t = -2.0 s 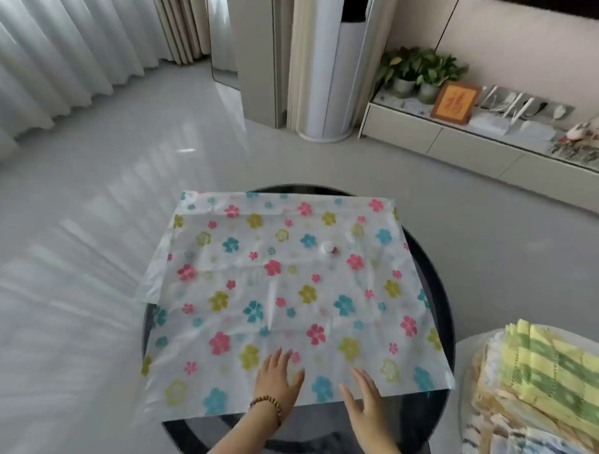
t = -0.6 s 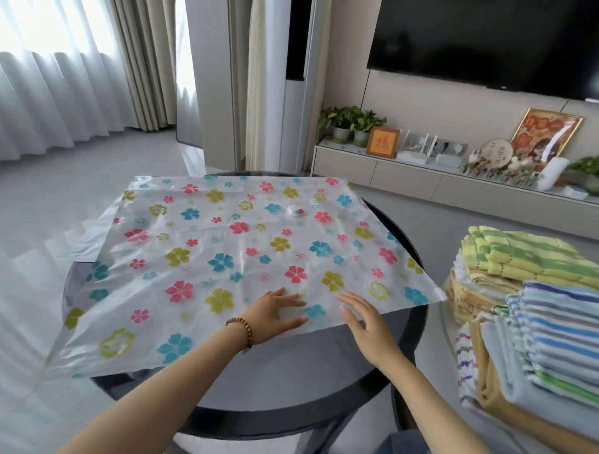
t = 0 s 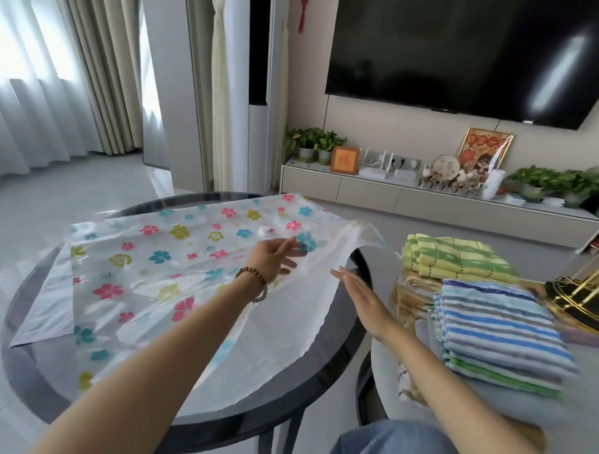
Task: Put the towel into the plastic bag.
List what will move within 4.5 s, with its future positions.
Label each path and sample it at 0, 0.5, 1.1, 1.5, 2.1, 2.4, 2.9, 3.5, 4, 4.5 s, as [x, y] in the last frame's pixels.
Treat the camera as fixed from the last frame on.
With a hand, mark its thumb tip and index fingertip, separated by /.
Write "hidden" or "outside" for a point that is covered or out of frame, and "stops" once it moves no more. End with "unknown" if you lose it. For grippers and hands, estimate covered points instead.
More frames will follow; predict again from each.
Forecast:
floral plastic bag: [201, 286] [221, 286] [247, 287] [245, 283] [215, 285] [203, 286] [196, 289] [208, 286] [238, 289] [239, 288]
blue striped towel: [501, 323] [501, 323] [501, 323] [484, 321] [411, 294] [299, 307] [297, 290] [322, 239] stops
green and brown striped towel: [496, 374] [496, 374] [496, 374] [496, 374] [496, 374] [496, 374] [496, 374] [496, 374] [496, 374] [498, 343]
left hand: [291, 237]/[301, 246] [340, 233]/[347, 241] [353, 254]/[356, 260] [352, 251]/[355, 257] [309, 231]/[319, 238] [290, 225]/[300, 234] [278, 227]/[290, 237] [311, 235]/[319, 246] [332, 259]/[338, 269] [332, 254]/[339, 263]
right hand: [344, 276]/[327, 270] [401, 255]/[383, 253] [509, 302]/[524, 286] [515, 310]/[528, 314] [443, 276]/[423, 267] [313, 302]/[333, 285] [283, 339]/[280, 320] [333, 301]/[321, 288] [489, 320]/[523, 299] [500, 326]/[498, 330]

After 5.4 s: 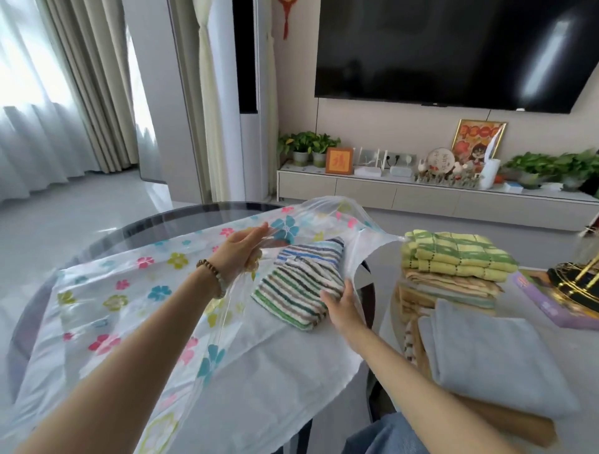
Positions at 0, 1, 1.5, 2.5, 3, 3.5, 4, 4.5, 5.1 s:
floral plastic bag: [197, 314] [200, 305] [239, 308] [249, 303] [220, 304] [180, 311] [190, 310] [192, 302] [234, 305]
green and brown striped towel: [299, 286] [303, 266] [313, 242] stops
gray towel: [496, 358] [496, 358] [496, 358] [488, 352] [403, 327] [283, 291] [288, 284] [283, 266] [274, 259]
left hand: [266, 223]/[281, 235] [281, 228]/[294, 241] [332, 264]/[336, 279] [335, 261]/[345, 272] [289, 224]/[305, 233] [252, 215]/[268, 227] [268, 227]/[282, 240] [266, 222]/[281, 234] [326, 268]/[336, 282]
right hand: [321, 290]/[337, 276] [301, 312]/[294, 291] [475, 322]/[483, 304] [505, 338]/[504, 338] [425, 302]/[406, 295] [289, 311]/[302, 303] [285, 327]/[278, 305] [274, 308]/[275, 282] [473, 335]/[479, 321]

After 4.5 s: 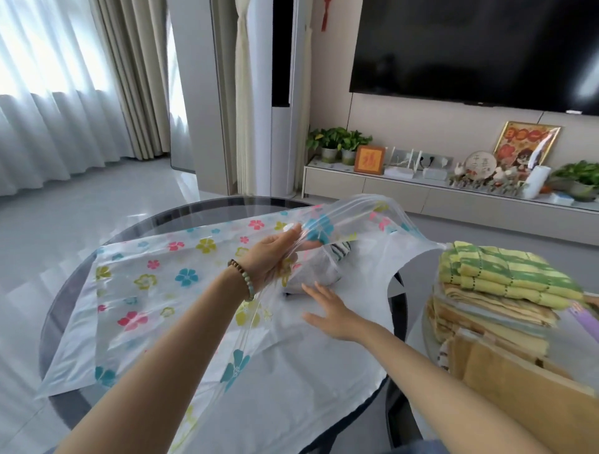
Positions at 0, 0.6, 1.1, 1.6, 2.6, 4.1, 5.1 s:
floral plastic bag: [220, 304] [261, 310] [277, 315] [280, 313] [277, 318] [211, 305] [255, 308]
gray towel: [312, 270] [326, 267] stops
plain mustard brown towel: [524, 393] [524, 393] [551, 422] [549, 422] [540, 423] [310, 296] [306, 259]
left hand: [302, 225]/[317, 239] [361, 278]/[370, 293] [374, 283]/[385, 296] [374, 280]/[388, 296] [374, 279]/[384, 290] [296, 222]/[305, 242] [354, 267]/[363, 288]
right hand: [300, 314]/[302, 285] [528, 370]/[532, 352] [558, 405]/[562, 403] [550, 398]/[553, 397] [550, 402]/[553, 398] [291, 353]/[283, 324] [486, 380]/[472, 360]

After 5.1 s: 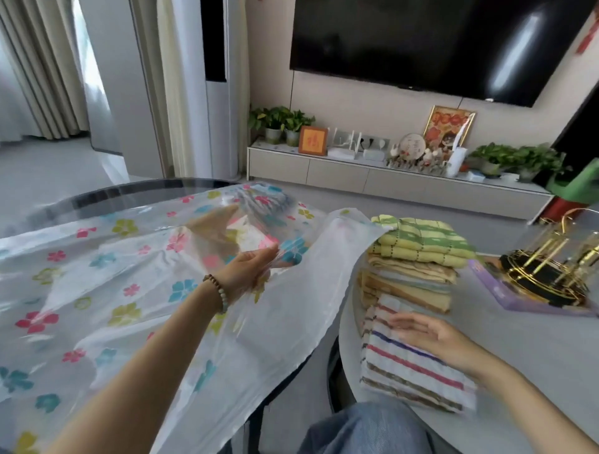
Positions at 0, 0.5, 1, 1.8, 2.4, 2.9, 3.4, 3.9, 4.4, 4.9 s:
floral plastic bag: [168, 295] [203, 299] [201, 298] [151, 305] [102, 308] [102, 299] [112, 300] [168, 301] [195, 296] [184, 296]
white towel with red, blue and brown stripes: [416, 360] [427, 355] [424, 356] [313, 310] [189, 298] [190, 282] [195, 274] [219, 272] stops
white towel with red, blue and brown stripes: hidden hidden [402, 368] [402, 368] [402, 368] [402, 368] [402, 368] [402, 368] [416, 364] [410, 344]
left hand: [276, 244]/[287, 264] [287, 252]/[296, 267] [285, 250]/[295, 265] [232, 201]/[247, 212] [170, 190]/[192, 207] [177, 196]/[198, 212] [182, 200]/[203, 210] [272, 242]/[286, 256] [285, 249]/[297, 262] [277, 236]/[291, 245]
right hand: [396, 337]/[385, 321] [444, 344]/[443, 340] [421, 341]/[419, 338] [332, 289]/[318, 289] [201, 297]/[232, 266] [183, 312]/[181, 289] [210, 302]/[205, 282] [410, 325]/[412, 318] [421, 350]/[426, 357] [412, 320]/[404, 319]

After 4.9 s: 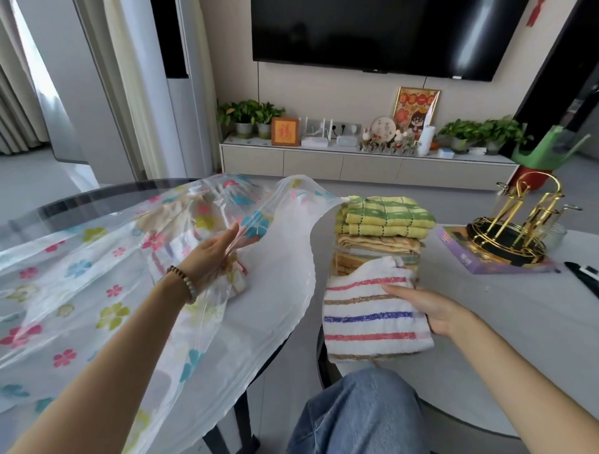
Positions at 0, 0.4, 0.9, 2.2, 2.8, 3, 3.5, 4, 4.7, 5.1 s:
floral plastic bag: [150, 290] [108, 305] [71, 302] [147, 277] [174, 256] [176, 253] [162, 257] [97, 290] [94, 293] [141, 272]
white towel with red, blue and brown stripes: [373, 311] [248, 328] [230, 243] [253, 221] stops
yellow-green plaid towel: [386, 212] [386, 212] [386, 212] [386, 212] [377, 209] [379, 210] [382, 176] [227, 279] [240, 228] [240, 228]
left hand: [238, 223]/[254, 231] [188, 204]/[210, 209] [154, 184]/[178, 189] [228, 196]/[241, 210] [231, 187]/[241, 195] [229, 188]/[239, 196] [224, 184]/[233, 191] [170, 173]/[190, 181] [184, 185]/[201, 193] [210, 190]/[220, 196]
right hand: [378, 290]/[372, 291] [270, 284]/[264, 284] [230, 254]/[239, 255] [365, 228]/[358, 223] [367, 224]/[370, 203] [363, 216]/[373, 219] [400, 140]/[393, 158] [243, 227]/[232, 246] [272, 223]/[268, 220] [363, 212]/[360, 205]

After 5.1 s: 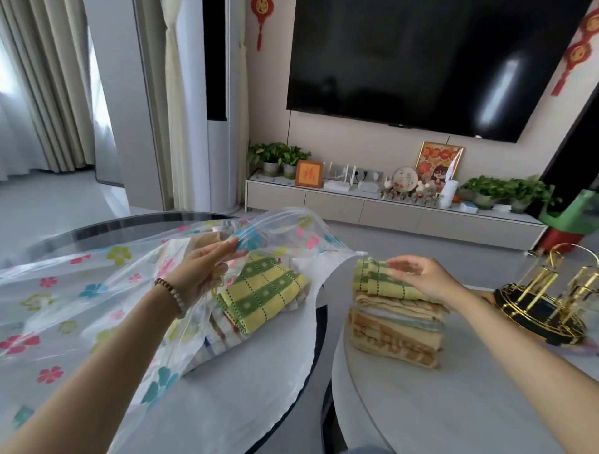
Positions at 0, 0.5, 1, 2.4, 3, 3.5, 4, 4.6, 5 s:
floral plastic bag: [159, 318] [173, 315] [165, 315] [98, 337] [140, 322] [172, 315] [184, 302] [148, 331] [106, 342]
yellow-green plaid towel: [393, 282] [396, 277] [400, 251] [242, 280] [251, 285] stops
cream towel with orange lettering: [400, 305] [400, 305] [400, 305] [400, 305] [400, 305] [400, 305] [402, 292] [374, 316] [253, 362]
left hand: [237, 240]/[246, 245] [237, 243]/[246, 248] [231, 241]/[242, 244] [196, 230]/[208, 238] [225, 241]/[236, 246] [244, 246]/[250, 254] [244, 246]/[252, 255] [232, 311]/[217, 275] [182, 267]/[149, 283]
right hand: [386, 272]/[383, 265] [382, 297]/[382, 274] [399, 237]/[416, 262] [189, 343]/[190, 321] [298, 317]/[289, 315] [401, 277]/[412, 268] [387, 273]/[405, 280] [365, 282]/[358, 278] [254, 321]/[259, 321]

